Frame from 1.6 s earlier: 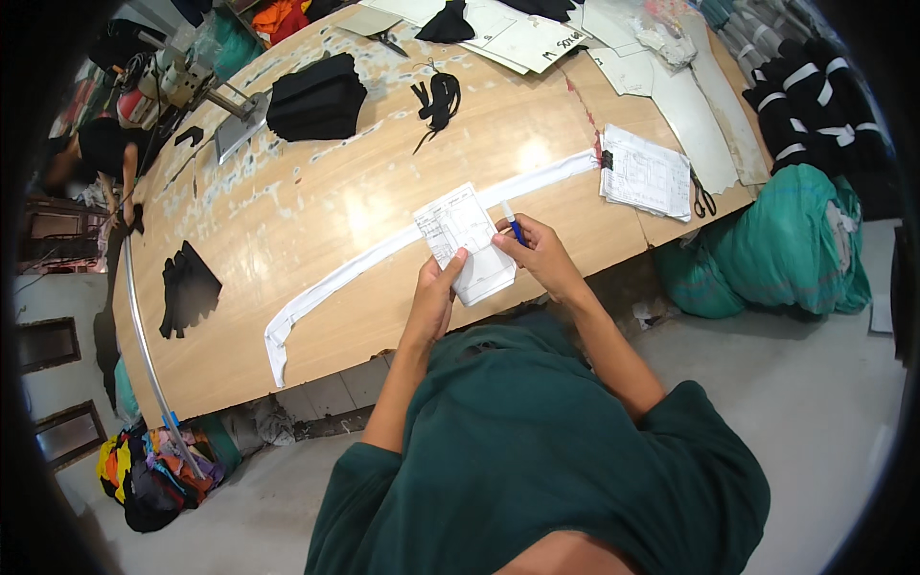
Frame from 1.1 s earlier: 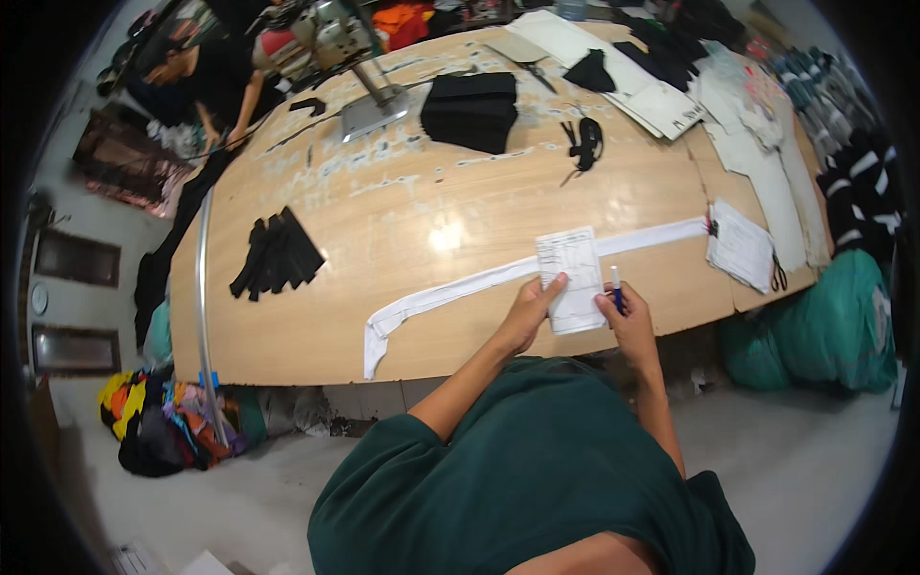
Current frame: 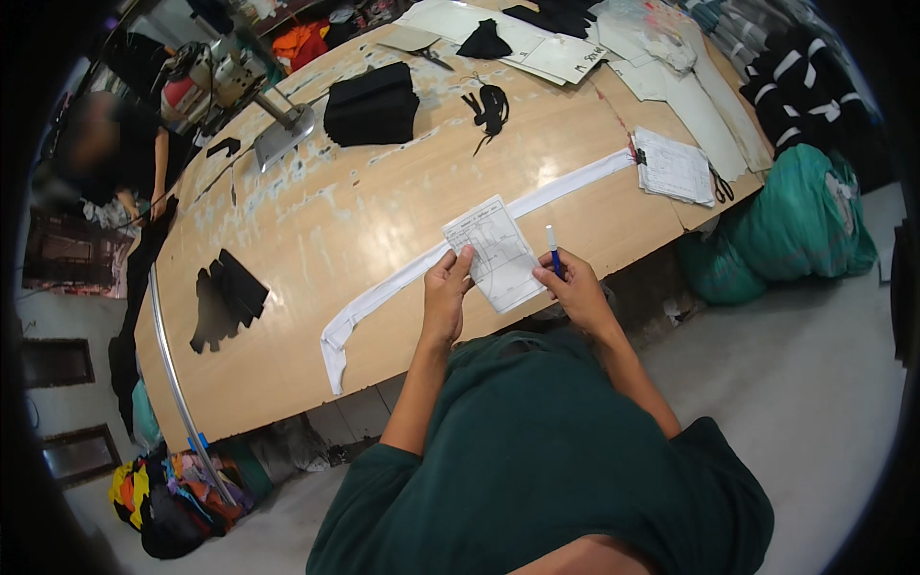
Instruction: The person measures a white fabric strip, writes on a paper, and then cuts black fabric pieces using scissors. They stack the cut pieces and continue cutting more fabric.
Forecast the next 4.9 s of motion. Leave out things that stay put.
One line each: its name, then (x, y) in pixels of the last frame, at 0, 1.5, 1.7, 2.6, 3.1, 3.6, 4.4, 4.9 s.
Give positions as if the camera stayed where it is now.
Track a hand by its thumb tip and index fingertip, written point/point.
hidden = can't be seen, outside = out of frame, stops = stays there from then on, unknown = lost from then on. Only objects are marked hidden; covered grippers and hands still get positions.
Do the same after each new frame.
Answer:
white paper note: (496, 254) (488, 245) (502, 247) (485, 253) (484, 263) (477, 247) (472, 232) (468, 231)
blue and white pen: (553, 252) (548, 246) (560, 252) (538, 270) (525, 250) (506, 236) (502, 229) (485, 238)
left hand: (467, 248)/(478, 244) (491, 273)/(495, 279) (508, 291)/(511, 294) (484, 258)/(494, 257) (473, 261)/(486, 263) (462, 265)/(452, 245) (474, 264)/(466, 239) (477, 263)/(467, 238)
right hand: (536, 271)/(538, 271) (530, 258)/(532, 259) (543, 264)/(545, 266) (522, 272)/(525, 258) (510, 257)/(509, 258) (498, 242)/(503, 242) (496, 234)/(504, 226) (491, 242)/(484, 208)

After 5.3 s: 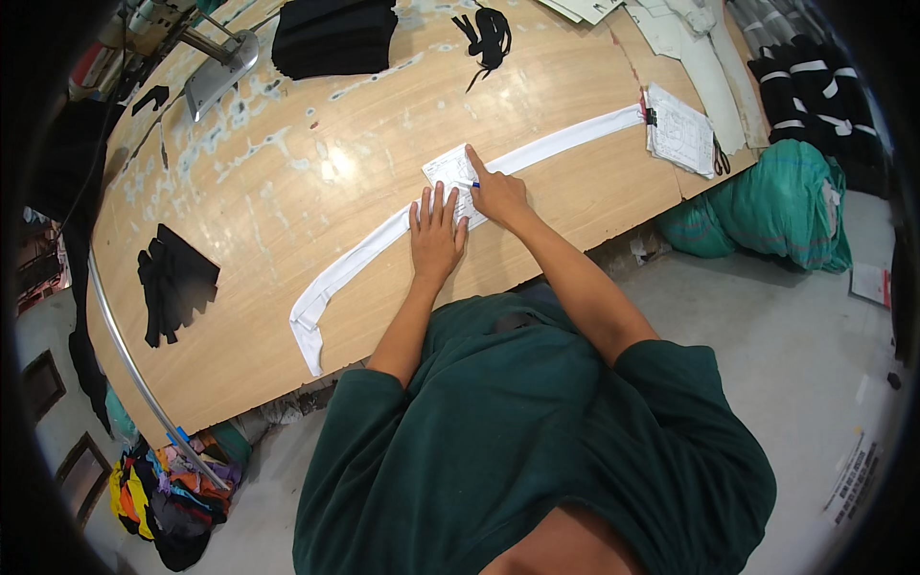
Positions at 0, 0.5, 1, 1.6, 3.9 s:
blue and white pen: (469, 184) (494, 224) (532, 242) (558, 242) hidden
right hand: (474, 191)/(473, 146) (503, 228)/(496, 190) (535, 251)/(525, 216) (556, 254)/(555, 222) (861, 264)/(875, 258)

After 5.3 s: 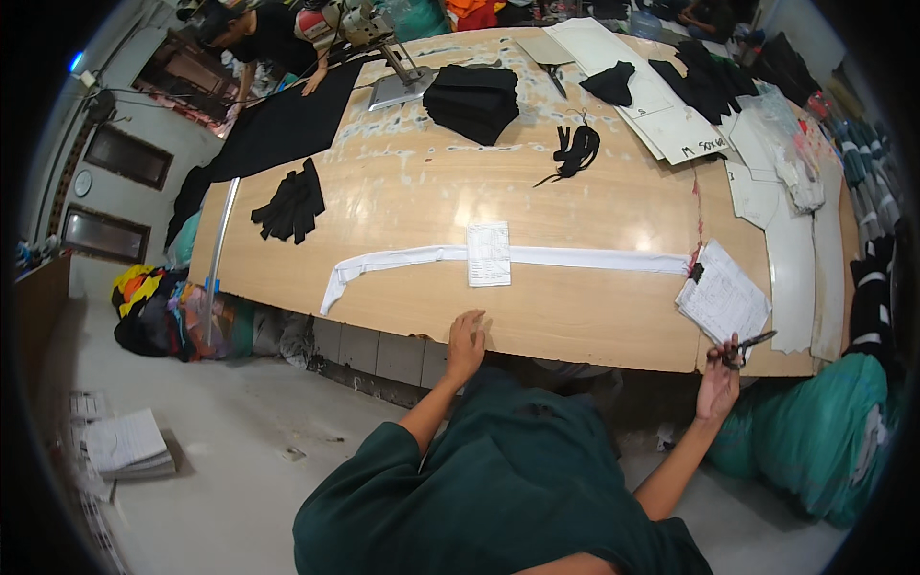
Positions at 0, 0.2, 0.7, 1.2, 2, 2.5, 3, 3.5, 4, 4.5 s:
black-handled tailor scissors: (739, 348) (675, 313) (505, 286) (511, 337) (463, 250) (470, 208) (465, 205) (467, 197) (468, 197) (473, 190)
stack of black fabric rectangles: (473, 88) (473, 88) (473, 88) (502, 97) (461, 138) (452, 127) stops
stack of black fabric pieces: (470, 121) (470, 121) (470, 121) (481, 125) (483, 160) stops
left hand: (480, 327)/(481, 313) (443, 275)/(446, 264) (438, 52)/(445, 49) (495, 74)/(490, 80) (441, 121)/(436, 133) (486, 118)/(475, 99) (479, 121)/(475, 101) stops
right hand: (740, 360)/(734, 336) (671, 325)/(672, 311) (492, 317)/(507, 317) (492, 362)/(506, 370) (455, 266)/(462, 276) (449, 213)/(461, 244) (433, 217)/(460, 237) (436, 207)/(462, 226) (441, 206)/(459, 227) (445, 196)/(468, 216)

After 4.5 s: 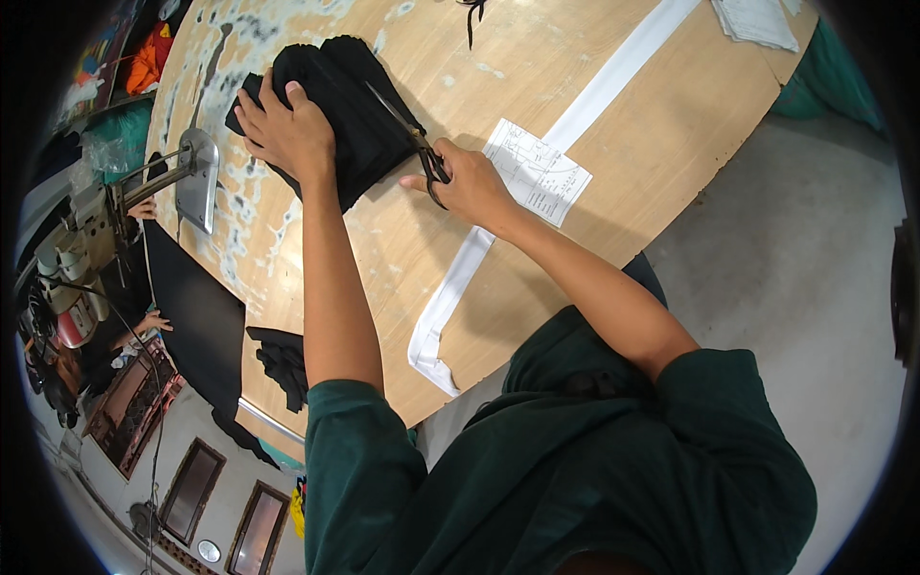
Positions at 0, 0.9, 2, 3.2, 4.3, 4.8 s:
black-handled tailor scissors: (418, 142) (427, 146) (413, 129) (416, 109) (414, 110) (426, 115)
right hand: (400, 189)/(440, 165) (410, 198)/(451, 181) (393, 166)/(430, 143) (397, 153)/(440, 137) (417, 136)/(437, 133) (413, 142)/(446, 144)

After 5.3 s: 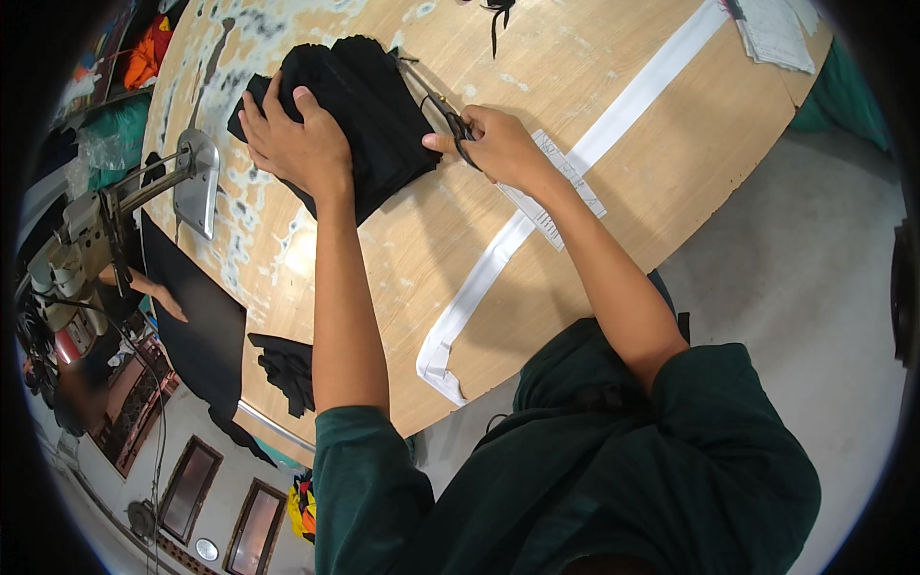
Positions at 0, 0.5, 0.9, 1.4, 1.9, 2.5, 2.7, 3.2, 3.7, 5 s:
black-handled tailor scissors: (447, 114) (469, 104) (455, 98) (460, 101) (525, 66) (491, 82) (509, 66) (560, 9) (538, 29) (555, 71)
stack of black fabric rectangles: (300, 141) (299, 140) (295, 145) (297, 151) (297, 152) (300, 163) (296, 176) (290, 178) (290, 178) (313, 160)
stack of black fabric pieces: (381, 116) (383, 118) (382, 119) (379, 118) (380, 117) (369, 99) (368, 112) (369, 132) (365, 155) (390, 141)
left hand: (302, 89)/(279, 76) (306, 85)/(276, 77) (303, 88)/(277, 81) (299, 95)/(276, 88) (298, 98)/(278, 91) (415, 103)/(383, 91) (401, 119)/(383, 111) (434, 141)/(425, 146) (434, 176)/(403, 162) (410, 178)/(414, 176)
right hand: (424, 144)/(466, 147) (453, 153)/(501, 148) (435, 140)/(482, 136) (473, 147)/(501, 135) (527, 107)/(540, 106) (486, 117)/(516, 129) (505, 106)/(537, 110) (553, 55)/(573, 36) (560, 76)/(565, 42) (291, 234)/(265, 217)

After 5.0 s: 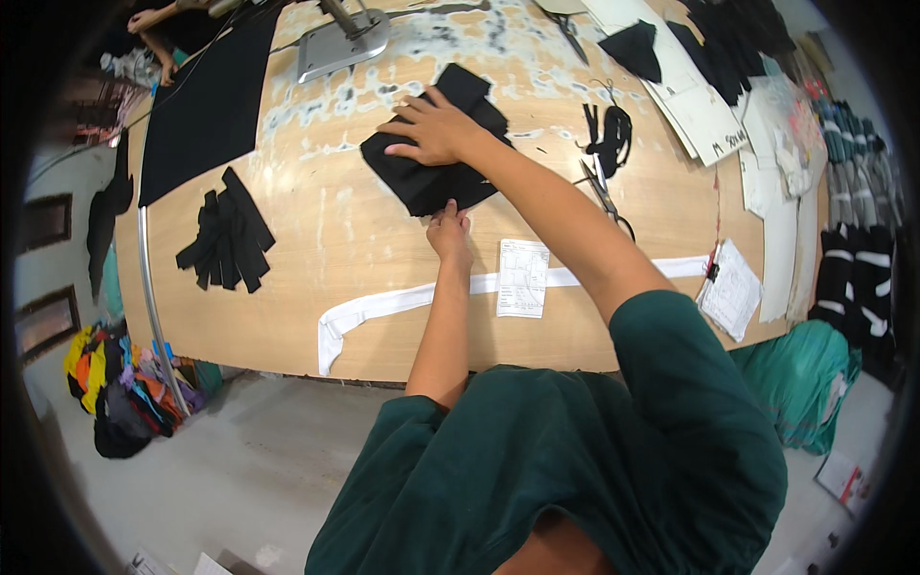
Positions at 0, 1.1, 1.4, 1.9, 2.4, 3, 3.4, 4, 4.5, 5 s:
stack of black fabric rectangles: (428, 129) (458, 124) (461, 121) (457, 122) (452, 118) (447, 119) (434, 298) (467, 350) (499, 360) (517, 287)
stack of black fabric pieces: (461, 170) (439, 177) (439, 174) (438, 176) (424, 171) (444, 158) stops
left hand: (451, 200)/(450, 202) (437, 189)/(436, 189) (436, 195)/(438, 197) (435, 198)/(439, 202) (447, 170)/(453, 168) (433, 131)/(463, 104) (440, 251)/(485, 230) (472, 335)/(491, 300) (451, 308)/(492, 308) (504, 287)/(484, 264)
right hand: (384, 147)/(378, 120) (451, 160)/(431, 116) (460, 173)/(426, 122) (461, 155)/(430, 114) (475, 153)/(435, 113) (452, 162)/(411, 108) (449, 335)/(454, 285) (485, 400)/(526, 326) (508, 387)/(533, 348) (530, 315)/(553, 293)

